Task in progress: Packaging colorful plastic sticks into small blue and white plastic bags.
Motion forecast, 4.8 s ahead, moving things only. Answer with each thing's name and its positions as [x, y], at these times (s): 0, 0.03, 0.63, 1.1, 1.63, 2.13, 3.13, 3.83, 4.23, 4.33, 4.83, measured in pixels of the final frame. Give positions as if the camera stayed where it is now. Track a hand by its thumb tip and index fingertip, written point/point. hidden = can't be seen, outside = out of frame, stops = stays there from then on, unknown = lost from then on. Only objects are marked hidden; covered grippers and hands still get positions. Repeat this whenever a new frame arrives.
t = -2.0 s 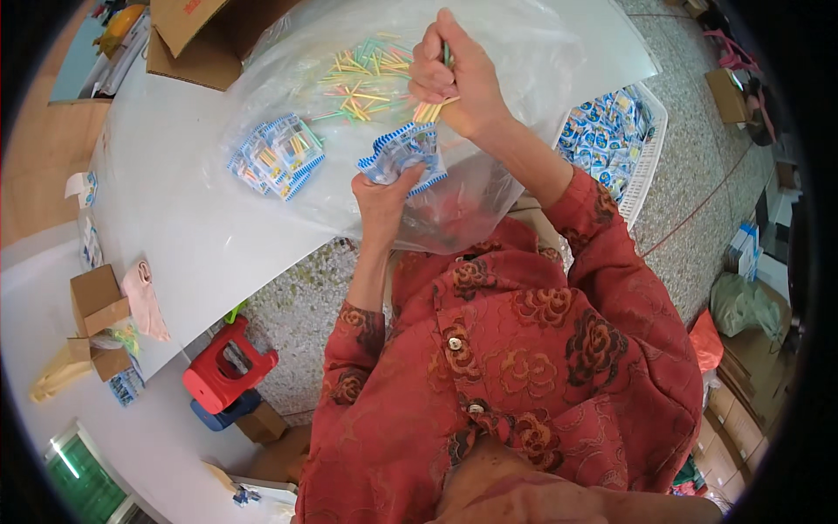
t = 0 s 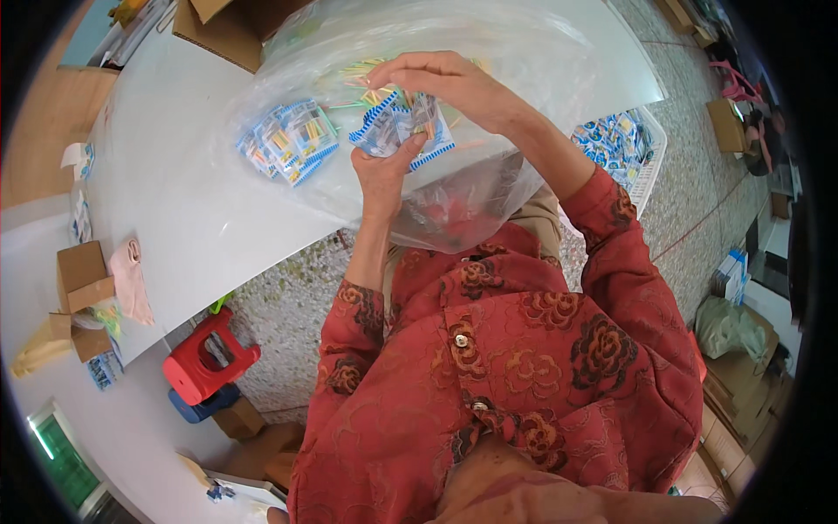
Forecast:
stack of empty blue and white bags: [390, 131] [387, 132] [389, 131] [392, 132] [372, 129] [341, 147] [339, 167] [348, 161] [354, 171] [353, 169] [360, 171]
small blue and white bag: [422, 127] [420, 128] [414, 127] [422, 129] [405, 125] [418, 105] [313, 143] stops
bunch of colorful plastic sticks: [414, 105] [412, 105] [412, 97] [427, 106] [413, 125] [427, 114] [318, 149] stops
left hand: [420, 137]/[407, 122] [419, 137]/[405, 122] [414, 139]/[403, 123] [421, 143]/[410, 126] [403, 137]/[387, 119] [351, 146]/[333, 131] [355, 168]/[346, 156] [377, 165]/[365, 150] [378, 174]/[363, 160] stops
right hand: [393, 80]/[374, 93] [394, 77]/[375, 90] [423, 23]/[406, 67] [425, 23]/[414, 68] [417, 74]/[404, 78] [415, 76]/[408, 80] [343, 152]/[362, 141] [385, 148]/[370, 132] [392, 122]/[390, 115] [416, 80]/[415, 74] [456, 43]/[455, 40]

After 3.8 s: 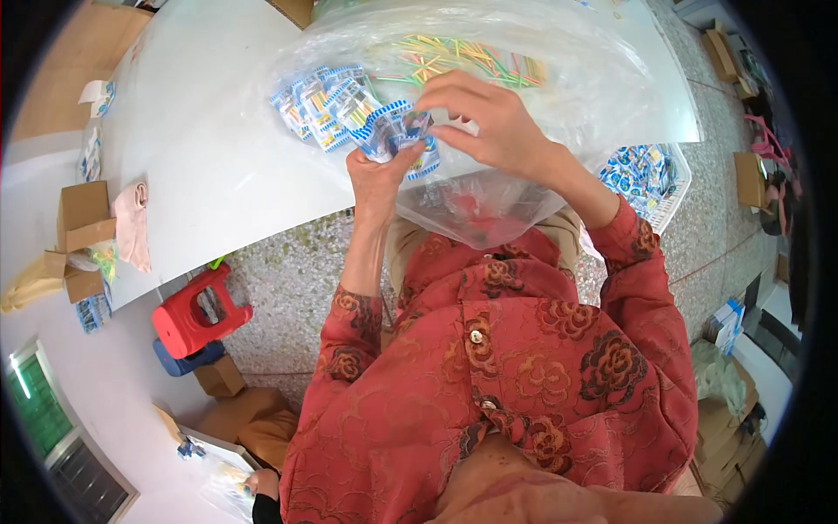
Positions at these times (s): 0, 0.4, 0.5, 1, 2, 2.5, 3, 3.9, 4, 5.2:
stack of empty blue and white bags: [393, 136] [394, 148] [393, 146] [399, 149] [404, 149] [402, 154] [401, 159] [406, 157] [407, 158] [432, 132]
left hand: [419, 146]/[409, 129] [417, 156]/[404, 139] [414, 154]/[399, 136] [420, 158]/[403, 136] [425, 158]/[411, 138] [420, 165]/[404, 140] [422, 168]/[404, 144] [427, 167]/[412, 144] [429, 167]/[414, 144] [459, 145]/[454, 131]
right hand: [436, 131]/[425, 112] [444, 106]/[442, 99] [471, 70]/[470, 63] [514, 42]/[514, 39] [508, 58]/[510, 54] [473, 50]/[479, 42] [458, 61]/[465, 45] [479, 47]/[479, 38] [483, 44]/[483, 37] [477, 90]/[473, 93]

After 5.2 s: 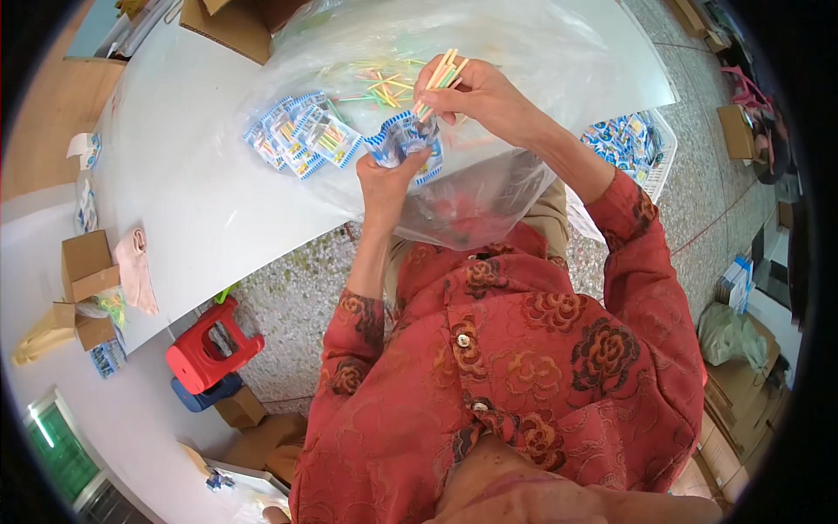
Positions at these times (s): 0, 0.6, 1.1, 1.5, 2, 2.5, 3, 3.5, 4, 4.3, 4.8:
stack of empty blue and white bags: [397, 143] [385, 127] [386, 124] [373, 126] [357, 135] [372, 136] [386, 131] [381, 134] [379, 134] [379, 131] [389, 133]
small blue and white bag: [418, 145] [410, 131] [412, 127] [411, 117] [395, 126] [409, 128] [419, 127] [414, 128] [413, 127] [408, 123] [415, 125]
bunch of colorful plastic sticks: [440, 83] [429, 75] [411, 85] [420, 122] [401, 132] [417, 137] [428, 132] stops
few green and yellow plastic sticks: hidden hidden hidden hidden hidden hidden [436, 53] [423, 67] [430, 64] [431, 67] [417, 75]
left hand: [425, 151]/[418, 138] [415, 135]/[400, 117] [418, 131]/[406, 115] [407, 129]/[395, 114] [388, 139]/[372, 123] [402, 144]/[393, 130] [415, 141]/[407, 126] [410, 141]/[404, 127] [410, 141]/[402, 128] [405, 137]/[397, 124] [409, 136]/[401, 133]
right hand: [425, 95]/[424, 99] [412, 93]/[412, 90] [406, 95]/[402, 85] [424, 64]/[406, 69] [467, 70]/[460, 60] [467, 64]/[457, 60] [440, 51]/[426, 42] [425, 61]/[414, 55] [431, 56]/[423, 51] [432, 62]/[424, 57] [412, 72]/[409, 70]

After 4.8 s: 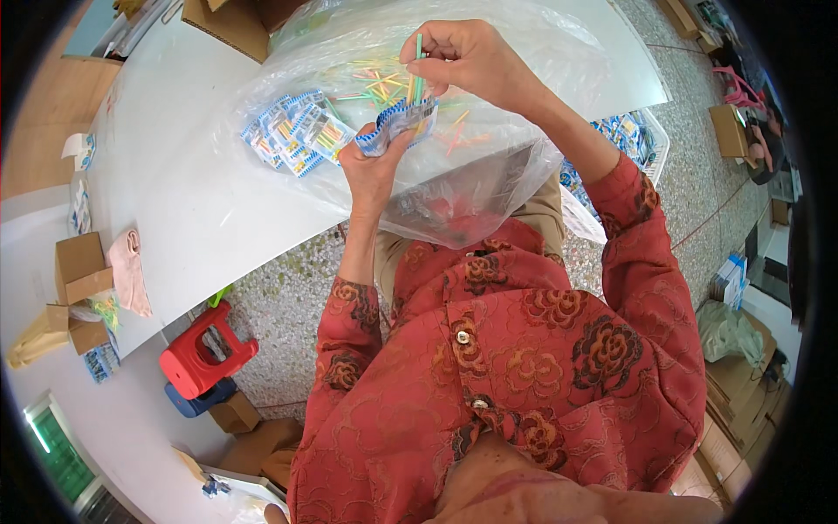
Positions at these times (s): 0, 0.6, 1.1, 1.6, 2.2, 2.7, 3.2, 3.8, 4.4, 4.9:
stack of empty blue and white bags: [386, 131] [383, 130] [378, 131] [362, 148] [365, 175] [367, 215] [336, 237] [337, 186] [383, 148] [382, 141]
small blue and white bag: [412, 123] [414, 123] [420, 126] [405, 132] [409, 161] [427, 130] [367, 128] [323, 142] stops
bunch of colorful plastic sticks: [422, 127] [425, 128] [429, 131] [411, 140] [415, 166] [431, 141] [370, 138] [350, 143] [328, 149] [328, 149]
left hand: [406, 134]/[399, 131] [409, 134]/[398, 121] [415, 138]/[403, 120] [399, 151]/[388, 133] [410, 177]/[397, 156] [380, 214]/[361, 197] [349, 231]/[333, 216] [358, 185]/[341, 170] [402, 154]/[387, 134] [403, 151]/[392, 136]
right hand: [412, 68]/[408, 67] [412, 84]/[408, 81] [405, 88]/[382, 87] [423, 103]/[417, 103] [422, 139]/[419, 139] [451, 108]/[445, 108] [366, 111]/[363, 110] [344, 144]/[340, 135] [398, 126]/[404, 118] [405, 136]/[400, 124]

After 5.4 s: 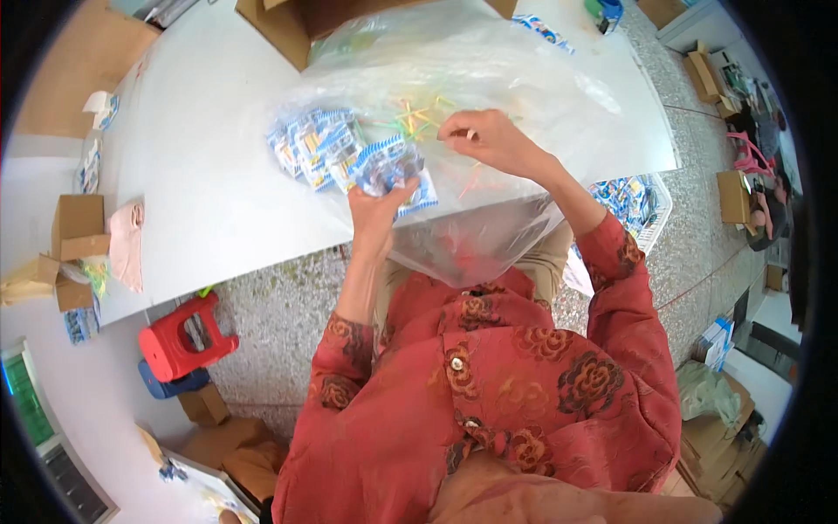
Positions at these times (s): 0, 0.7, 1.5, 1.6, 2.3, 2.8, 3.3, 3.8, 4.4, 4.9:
stack of empty blue and white bags: [393, 174] [344, 35] [291, 17] [290, 15] [276, 17] [281, 17] [272, 13] [265, 21] [259, 22] [261, 38]
large clear plastic bag: [448, 141] [438, 118] [404, 92] [404, 89] [383, 84] [388, 88] [400, 85] [420, 114] [411, 112] [417, 127]
pile of loose colorful plastic sticks: [418, 118] [418, 118] [402, 88] [403, 87] [397, 92] [393, 82] [408, 88] [405, 85] [405, 85] [414, 101]
left hand: [415, 181]/[402, 164] [353, 55]/[347, 34] [308, 24]/[301, 12] [306, 23]/[299, 11] [292, 22]/[286, 10] [295, 21]/[289, 8] [290, 20]/[281, 8] [284, 23]/[277, 10] [277, 23]/[266, 8] [281, 39]/[271, 27]
right hand: [453, 152]/[442, 132] outside [361, 59]/[367, 39] [358, 60]/[363, 40] [354, 59]/[346, 41] [413, 90]/[401, 82] [344, 60]/[342, 39] [366, 35]/[371, 21] [434, 58]/[436, 33] [443, 91]/[434, 65]

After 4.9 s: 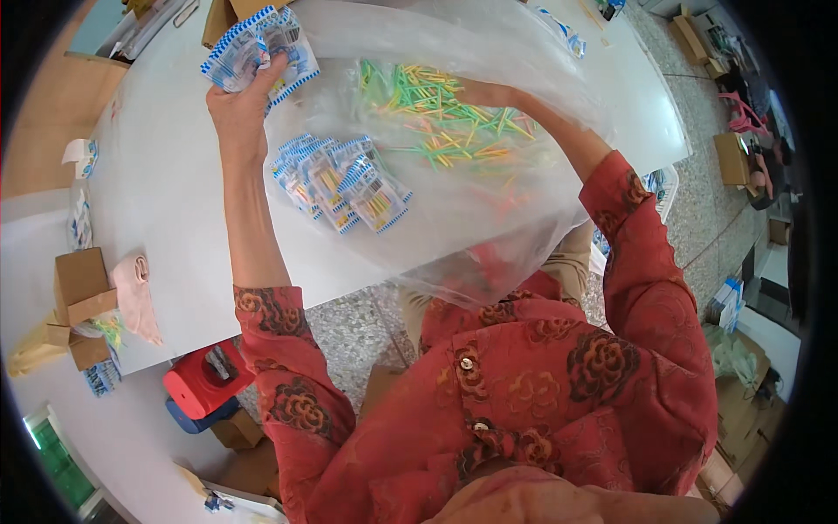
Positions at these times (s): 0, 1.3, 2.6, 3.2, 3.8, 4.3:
stack of empty blue and white bags: [259, 56] [411, 206] [447, 193] [434, 170] [431, 162] [431, 175]
bunch of colorful plastic sticks: hidden hidden hidden [505, 123] [465, 168] [461, 179]
left hand: [285, 56]/[269, 41] [424, 214]/[394, 184] [461, 206]/[453, 192] [456, 179]/[443, 162] [451, 175]/[434, 155] [448, 188]/[442, 172]
right hand: [466, 96]/[452, 67] [435, 87]/[438, 78] [480, 105]/[472, 103] [488, 127]/[468, 128] [468, 174]/[456, 154] [457, 197]/[455, 178]

